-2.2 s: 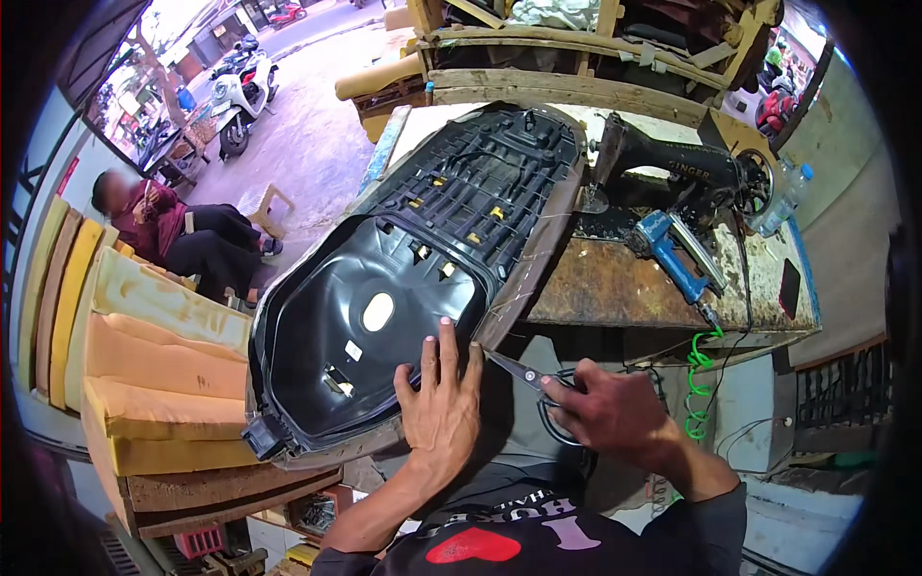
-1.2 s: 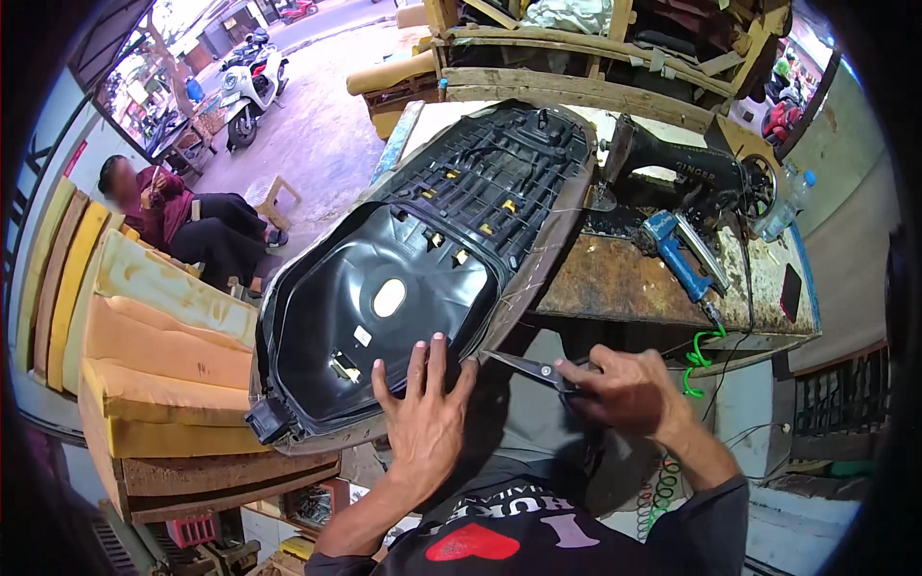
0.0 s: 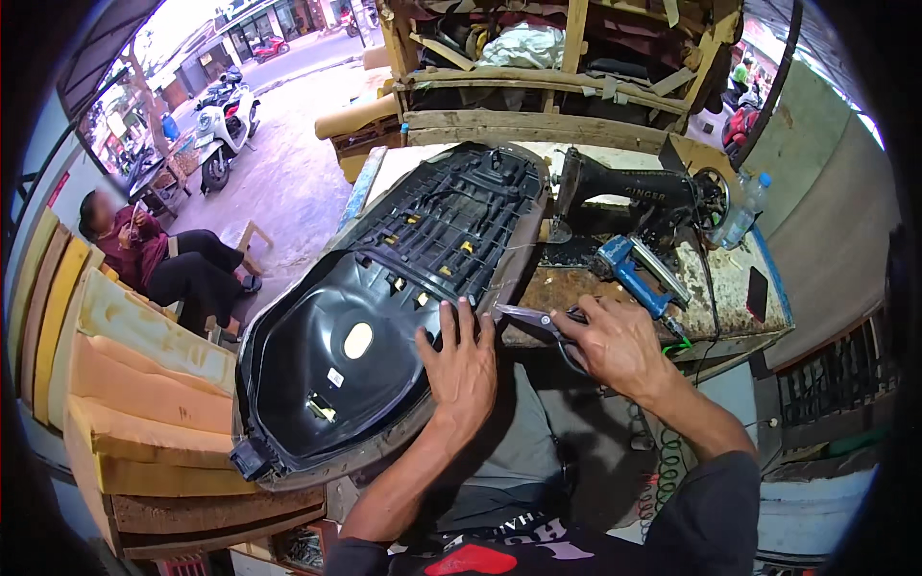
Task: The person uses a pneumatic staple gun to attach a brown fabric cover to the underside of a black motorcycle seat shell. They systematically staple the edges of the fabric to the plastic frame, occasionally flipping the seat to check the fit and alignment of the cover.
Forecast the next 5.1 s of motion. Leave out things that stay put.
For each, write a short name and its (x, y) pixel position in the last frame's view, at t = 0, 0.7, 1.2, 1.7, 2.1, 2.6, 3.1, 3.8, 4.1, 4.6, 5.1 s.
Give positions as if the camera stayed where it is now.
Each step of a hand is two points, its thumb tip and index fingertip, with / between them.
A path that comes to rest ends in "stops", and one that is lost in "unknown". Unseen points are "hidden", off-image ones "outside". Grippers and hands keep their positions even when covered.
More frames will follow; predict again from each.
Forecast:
black motorcycle seat with brown cover: (401, 300) (402, 297) (402, 296) (397, 291) (386, 303) (396, 305) (396, 305) (396, 301) (391, 301) (383, 227) (408, 340)
black-handled scissors: (555, 323) (547, 314) (556, 344) (578, 286) stops
blue pneumatic staple gun: (641, 276) (641, 276) (641, 276) (627, 260) (634, 262) (552, 277) (527, 279) (601, 258) (631, 261) (648, 278) (648, 278)
left hand: (479, 348)/(483, 314) (485, 351)/(487, 316) (487, 350)/(489, 315) (478, 393)/(475, 357) (433, 416)/(439, 367) (485, 359)/(475, 349) (486, 360)/(474, 351) (478, 357)/(472, 340) (487, 328)/(485, 296) (316, 263)/(312, 185) (406, 452)/(413, 433)
right hand: (576, 343)/(562, 313) (576, 331)/(558, 305) (563, 364)/(558, 325) (627, 275)/(630, 245) (637, 290)/(643, 241) (553, 299)/(585, 297) (528, 298)/(560, 294) (600, 280)/(625, 269) (623, 277)/(638, 252) (490, 364)/(473, 348) (562, 279)/(571, 274)

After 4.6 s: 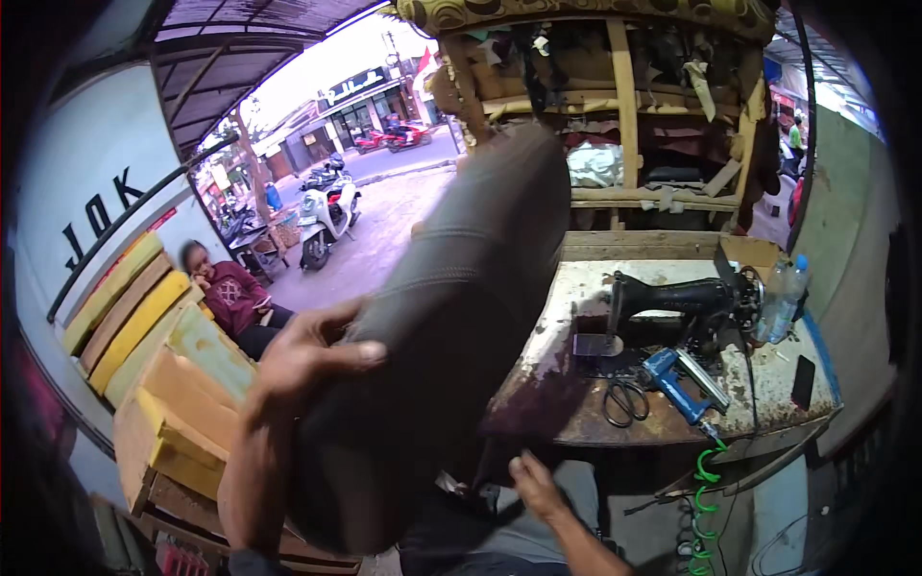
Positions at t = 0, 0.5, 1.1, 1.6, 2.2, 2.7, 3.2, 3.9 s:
black motorcycle seat with brown cover: (439, 338) (453, 430) (465, 476) (468, 459) (476, 428) (487, 461) (485, 448) (490, 464)
left hand: (385, 355)/(388, 304) (435, 522)/(446, 510) (414, 450)/(415, 427) (452, 434)/(449, 420) (447, 413)/(451, 403) (466, 400)/(464, 394) (494, 425)/(482, 421) (466, 386)/(458, 399)
right hand: (520, 457)/(511, 445) (577, 387)/(593, 384) (538, 417)/(552, 396) (489, 437)/(497, 423) (484, 409)/(494, 405) (495, 425)/(517, 440) (491, 411)/(505, 395) (474, 406)/(490, 412)

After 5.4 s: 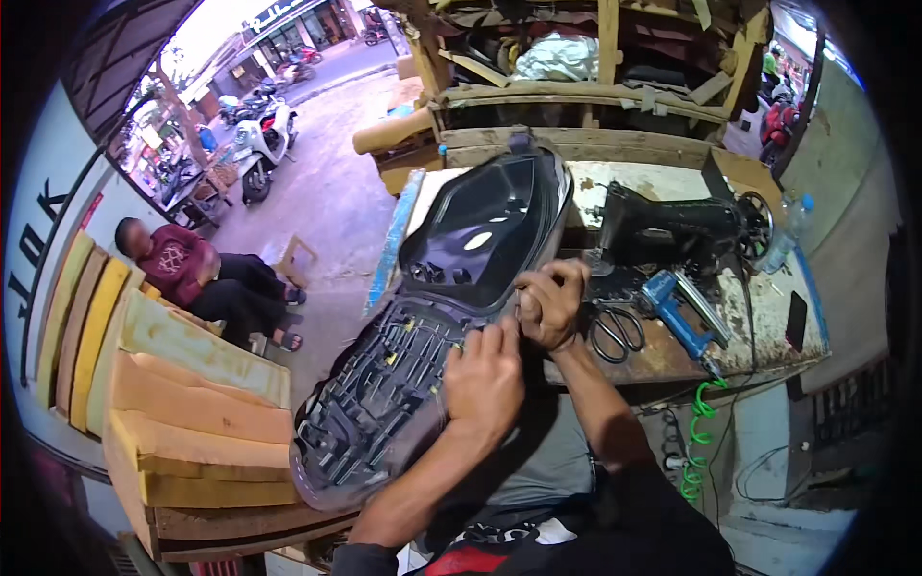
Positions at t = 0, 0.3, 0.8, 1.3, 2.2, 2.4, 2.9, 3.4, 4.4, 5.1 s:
black motorcycle seat with brown cover: (439, 317) (460, 327) (470, 322) (481, 322) (479, 324) (480, 326) (476, 327) (478, 330) (470, 328) (454, 328)
blue pneumatic staple gun: (683, 312) (675, 303) (654, 294) (597, 313) (576, 311) (574, 327) (559, 333) (558, 349) (530, 366) (666, 296)
left hand: (505, 351)/(506, 322) (537, 377)/(532, 344) (558, 374)/(552, 367) (557, 373)/(551, 363) (558, 371)/(552, 363) (552, 387)/(546, 362) (534, 407)/(529, 375) (536, 407)/(535, 386) (519, 408)/(517, 382) (473, 460)/(462, 456)
right hand: (517, 289)/(527, 292) (640, 312)/(652, 295) (650, 315)/(671, 303) (588, 331)/(611, 320) (573, 330)/(602, 328) (576, 341)/(603, 332) (566, 350)/(599, 337) (569, 363)/(592, 350) (548, 376)/(566, 348) (661, 316)/(673, 271)

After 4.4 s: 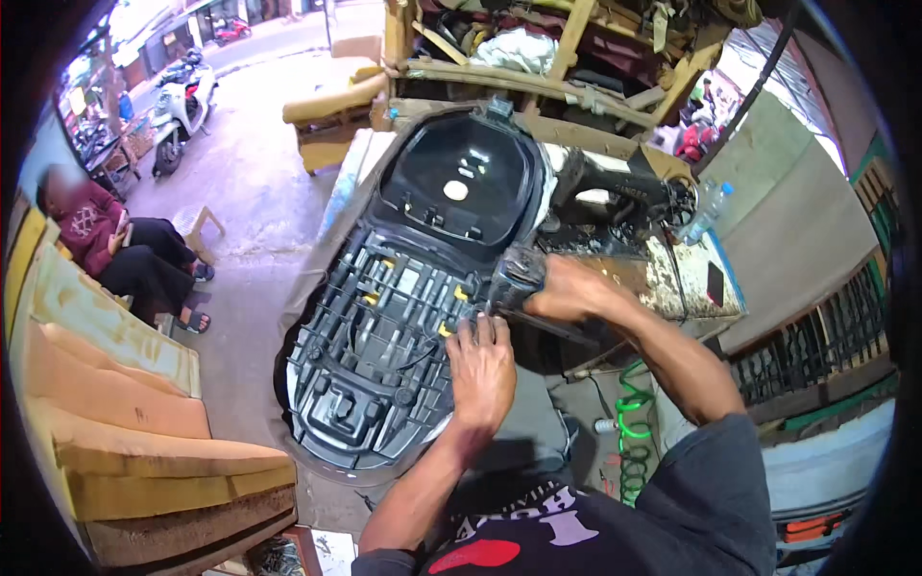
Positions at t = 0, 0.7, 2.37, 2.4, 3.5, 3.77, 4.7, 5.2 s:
black-handled scissors: (559, 276) (559, 276) (518, 306) (519, 307) (565, 265) stops
blue pneumatic staple gun: (523, 288) (611, 253) (624, 254) (624, 254) (624, 254) (612, 255) (546, 280) (550, 283)
left hand: (497, 344)/(492, 319) (464, 398)/(454, 394) (494, 343)/(490, 311) (495, 345)/(491, 312) (487, 390)/(478, 351) (288, 311)/(281, 295) (315, 363)/(297, 311) (315, 368)/(294, 308)
right hand: (533, 303)/(540, 283) (601, 274)/(612, 236) (528, 300)/(540, 293) (528, 299)/(540, 292) (574, 234)/(582, 212) (605, 278)/(624, 243) (560, 308)/(564, 299) (559, 313)/(559, 301)

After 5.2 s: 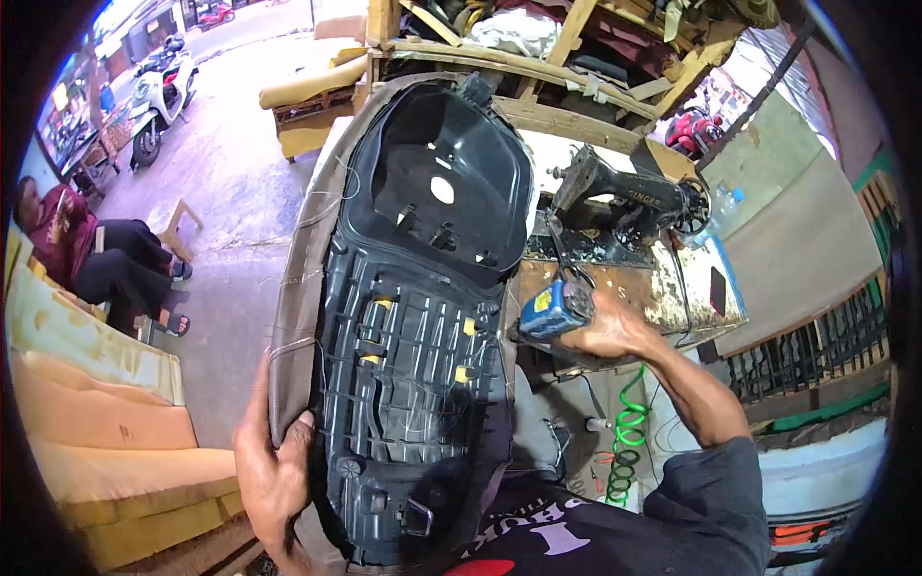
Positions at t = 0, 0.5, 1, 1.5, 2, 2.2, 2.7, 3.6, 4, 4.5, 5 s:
black motorcycle seat with brown cover: (411, 310) (405, 308) (401, 313) (403, 315) (402, 325) (397, 325) (404, 328) (405, 330) (402, 326) (381, 325) (385, 316)
blue pneumatic staple gun: (560, 312) (557, 314) (569, 301) (612, 247) (636, 282) stops
left hand: (298, 425)/(267, 355) (300, 425)/(266, 360) (299, 418)/(271, 359) (257, 456)/(232, 435) (473, 482)/(464, 459) (474, 479)/(467, 462) (462, 474)/(460, 473) (459, 470)/(457, 469) (472, 469)/(466, 462) (408, 468)/(401, 459) (435, 447)/(419, 432)
right hand: (565, 336)/(563, 319) (557, 338)/(548, 320) (580, 321)/(581, 301) (617, 262)/(620, 227) (510, 450)/(471, 441) (513, 404)/(494, 372) (490, 438)/(483, 426) (493, 442)/(491, 435) (498, 449)/(482, 437) (421, 424)/(426, 414) (393, 419)/(389, 397)

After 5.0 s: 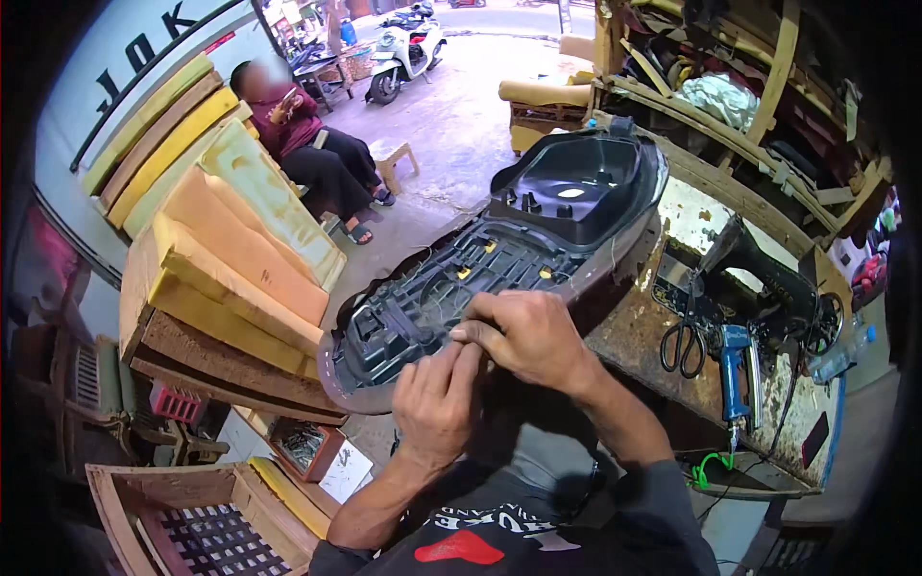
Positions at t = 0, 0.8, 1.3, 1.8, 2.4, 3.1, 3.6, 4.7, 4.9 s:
black motorcycle seat with brown cover: (507, 266) (517, 254) (529, 275) (517, 277) (516, 281) (513, 283) (511, 283) (540, 264) (540, 265)
blue pneumatic staple gun: (738, 370) (738, 370) (737, 354) (633, 348) (560, 332) (571, 322) (583, 313) (665, 329) (648, 318)
left hand: (478, 367)/(473, 340) (510, 365)/(502, 347) (539, 407)/(542, 377) (537, 411)/(540, 379) (542, 418)/(542, 403) (543, 415)/(543, 401) (538, 413)/(541, 395) (598, 332)/(586, 324) (593, 332)/(580, 329)
right hand: (463, 323)/(473, 312) (535, 290)/(550, 299) (721, 380)/(753, 351) (624, 373)/(645, 362) (567, 362)/(599, 365) (581, 349)/(607, 347) (591, 341)/(619, 342) (658, 351)/(670, 330) (644, 340)/(659, 333)

